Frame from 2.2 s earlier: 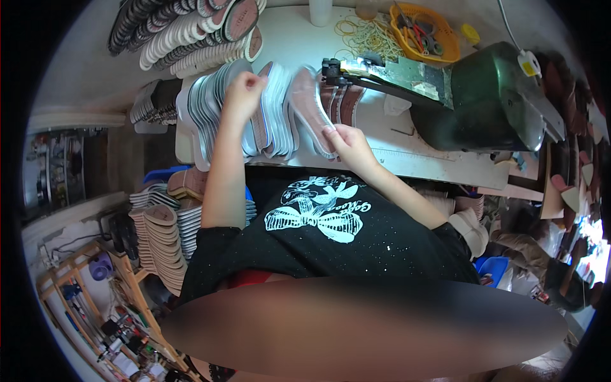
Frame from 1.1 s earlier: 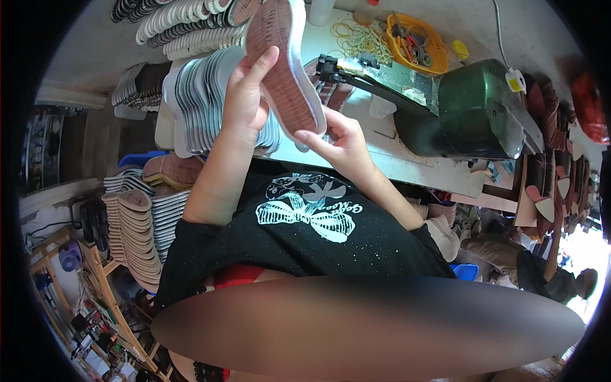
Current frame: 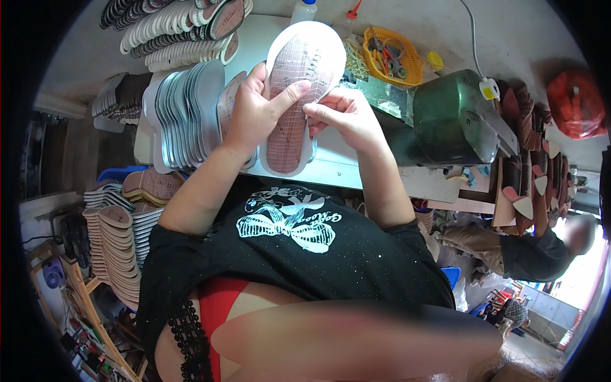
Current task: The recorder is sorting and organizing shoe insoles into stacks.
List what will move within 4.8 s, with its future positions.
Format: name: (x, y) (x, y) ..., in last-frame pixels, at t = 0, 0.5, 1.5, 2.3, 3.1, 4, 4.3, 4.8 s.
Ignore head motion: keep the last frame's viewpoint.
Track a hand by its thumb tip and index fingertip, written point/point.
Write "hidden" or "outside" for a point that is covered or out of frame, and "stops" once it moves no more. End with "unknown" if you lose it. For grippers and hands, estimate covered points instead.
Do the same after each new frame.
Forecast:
pink insole with gray rim: (296, 100) (295, 99) (322, 83) (302, 71) (278, 113) (316, 88) (315, 81) (314, 72)
left hand: (302, 84)/(293, 68) (316, 89)/(296, 67) (324, 54)/(305, 55) (315, 73)/(299, 66) (315, 83)/(294, 88) (326, 61)/(313, 68) (322, 72)/(318, 71) (324, 73)/(332, 61)
right hand: (310, 110)/(306, 109) (309, 113)/(305, 119) (329, 114)/(315, 117) (332, 83)/(314, 85) (333, 83)/(320, 84) (316, 110)/(310, 108) (323, 92)/(312, 92) (324, 88)/(311, 90)

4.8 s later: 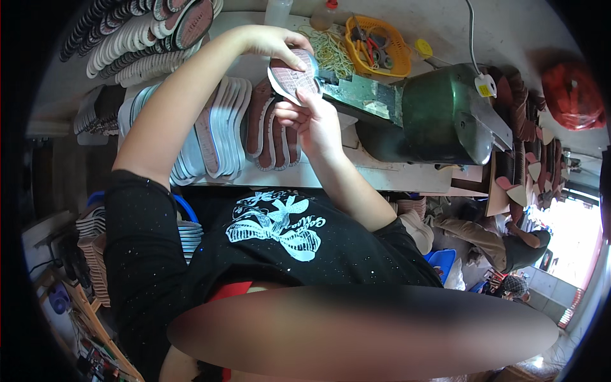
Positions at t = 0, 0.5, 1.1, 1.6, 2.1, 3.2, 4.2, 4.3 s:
pink insole with gray rim: (292, 74) (267, 78) (282, 117) (288, 108) (262, 108) (260, 144) (258, 127) (264, 149)
left hand: (303, 73)/(312, 57) (287, 70)/(275, 69) (298, 82)/(273, 100) (302, 72)/(279, 85) (259, 54)/(276, 58) (294, 132)/(312, 146) (225, 117)/(201, 101) (224, 118)/(200, 100)
right hand: (304, 91)/(290, 94) (314, 81)/(295, 85) (292, 110)/(287, 118) (298, 125)/(287, 135) (254, 154)/(270, 165) (287, 154)/(292, 171) (260, 144)/(263, 124) (257, 151)/(256, 131)

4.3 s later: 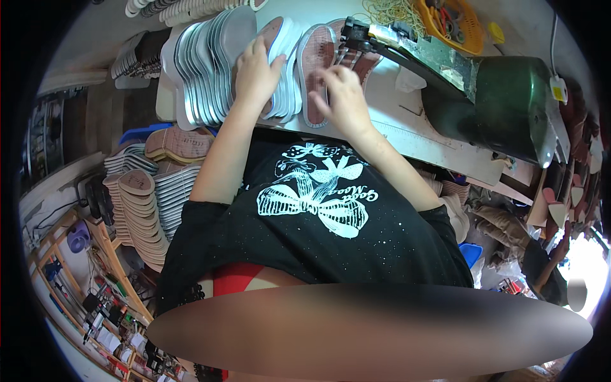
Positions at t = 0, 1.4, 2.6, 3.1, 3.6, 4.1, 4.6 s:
pink insole with gray rim: (269, 63) (592, 174) (400, 36) (392, 18) outside outside (328, 42)
left hand: (285, 58)/(259, 37) (369, 45)/(350, 13) (381, 4)/outside (382, 15)/outside (375, 27)/(364, 15) (372, 26)/(352, 17) (373, 32)/(347, 31)
right hand: (317, 96)/(320, 75) (361, 72)/(359, 75) (386, 74)/(370, 77) (385, 39)/(371, 40) (394, 41)/(370, 37) (397, 38)/(375, 35) (393, 37)/(375, 36)

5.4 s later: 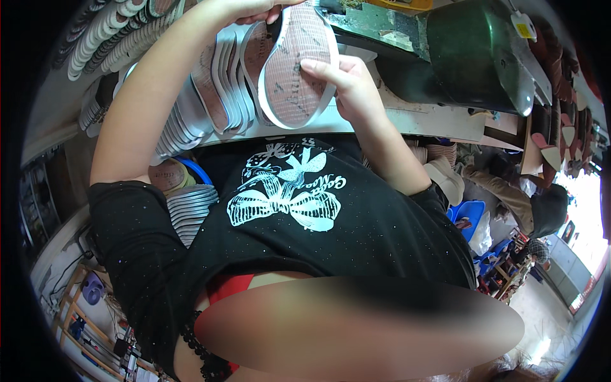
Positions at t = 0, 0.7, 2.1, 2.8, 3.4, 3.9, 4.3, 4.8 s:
pink insole with gray rim: (300, 57) (299, 24) (260, 31) (300, 70) (318, 37) (247, 63) (252, 78) (262, 132)
pink insole with gray rim: (206, 84) (206, 84) (206, 84) (206, 84) (206, 84) (206, 84) (205, 82) (206, 49)
left hand: (303, 1)/(268, 20) (292, 10)/(284, 9) (274, 14)/(254, 17) (291, 21)/(271, 42) (291, 19)/(263, 36) (214, 8)/(218, 26) (221, 70)/(184, 49) (201, 24)/(162, 22)
right hand: (305, 68)/(298, 69) (284, 60)/(273, 61) (311, 17)/(288, 23) (292, 50)/(288, 54) (327, 74)/(312, 86) (283, 83)/(283, 96) (270, 110)/(281, 92) (251, 103)/(246, 62)

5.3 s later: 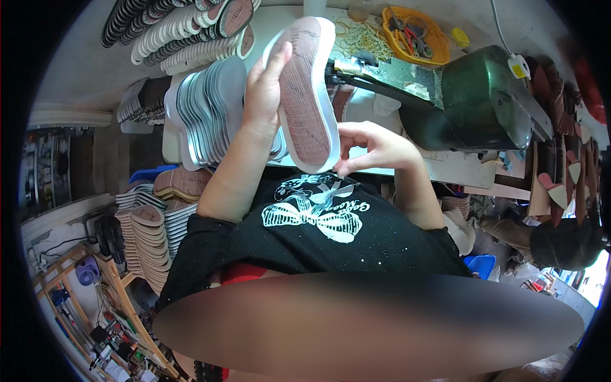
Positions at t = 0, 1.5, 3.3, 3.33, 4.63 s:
pink insole with gray rim: (305, 95) (332, 89) (316, 57) (311, 56) (338, 108)
left hand: (287, 49)/(296, 42) (319, 55)/(316, 50) (333, 58)/(318, 54) (333, 58)/(317, 55) (342, 61)/(331, 79)
right hand: (341, 158)/(319, 125) (336, 82)/(332, 87) (354, 66)/(336, 67) (355, 65)/(337, 66) (349, 85)/(342, 88)

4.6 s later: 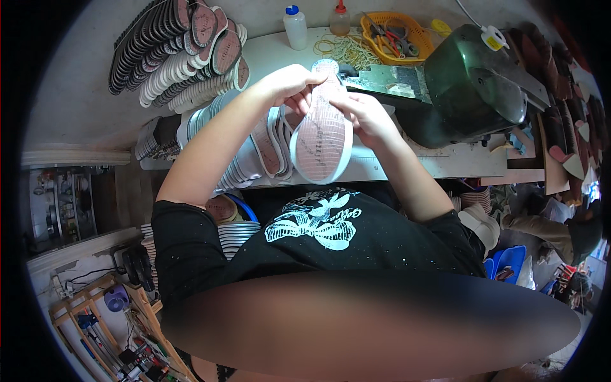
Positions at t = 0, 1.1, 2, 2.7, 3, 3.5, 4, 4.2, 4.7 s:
pink insole with gray rim: (324, 122) (318, 85) (292, 84) (316, 118) (324, 108) (323, 91) (285, 128) (286, 123) (286, 123)
pink insole with gray rim: (267, 148) (267, 148) (267, 148) (267, 148) (267, 148) (267, 148) (264, 136) (261, 138) (241, 121)
left hand: (326, 77)/(320, 96) (322, 72)/(321, 74) (312, 78)/(302, 76) (324, 82)/(304, 101) (321, 84)/(308, 100) (303, 63)/(298, 80) (276, 134)/(254, 131) (278, 135)/(251, 126) (245, 112)/(229, 107)
right hand: (335, 99)/(330, 103) (318, 112)/(310, 113) (334, 78)/(318, 87) (324, 98)/(323, 105) (331, 111)/(329, 124) (331, 107)/(328, 119) (300, 160)/(304, 148) (303, 166)/(302, 156) (278, 162)/(283, 157)

